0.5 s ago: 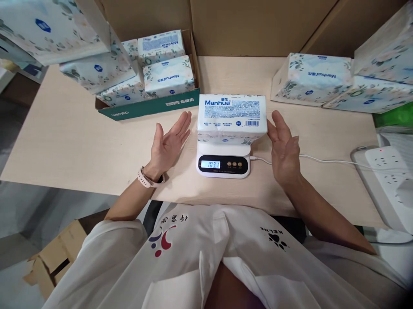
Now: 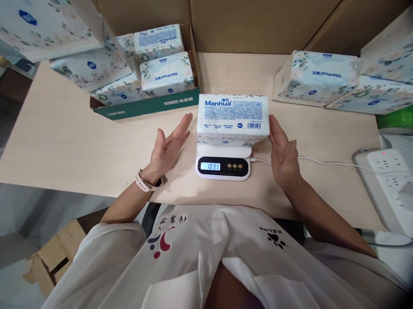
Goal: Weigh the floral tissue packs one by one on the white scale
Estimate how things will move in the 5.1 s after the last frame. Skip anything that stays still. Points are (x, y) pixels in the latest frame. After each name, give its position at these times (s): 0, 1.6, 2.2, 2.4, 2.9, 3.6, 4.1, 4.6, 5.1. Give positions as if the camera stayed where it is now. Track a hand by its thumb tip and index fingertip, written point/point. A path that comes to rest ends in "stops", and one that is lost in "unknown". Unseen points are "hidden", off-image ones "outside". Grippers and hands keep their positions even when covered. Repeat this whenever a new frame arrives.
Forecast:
floral Manhua tissue pack: (232, 118) (344, 34) (349, 36) stops
floral Manhua tissue pack: (166, 74) (166, 74) (166, 74) (166, 74) (162, 75) (224, 116) (226, 120) stops
left hand: (160, 127)/(195, 113) (331, 32)/(321, 25) (137, 80)/(132, 70) (146, 85)/(135, 74) (151, 82)/(135, 68) (191, 138)/(188, 109) (163, 120)/(178, 114) (165, 118)/(182, 116) (165, 117)/(183, 119)
right hand: (285, 144)/(271, 116) (337, 58)/(405, 7) (259, 62)/(259, 44) (192, 70)/(189, 58) (174, 58)/(177, 57) (251, 141)/(248, 112) (330, 127)/(306, 105) (314, 131)/(287, 112) (312, 133)/(283, 115)

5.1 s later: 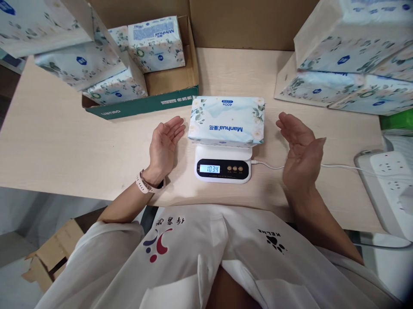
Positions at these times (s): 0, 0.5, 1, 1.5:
right hand: (316, 137)/(286, 117) (318, 135)/(277, 119) (315, 136)/(273, 121) (312, 138)/(266, 135)

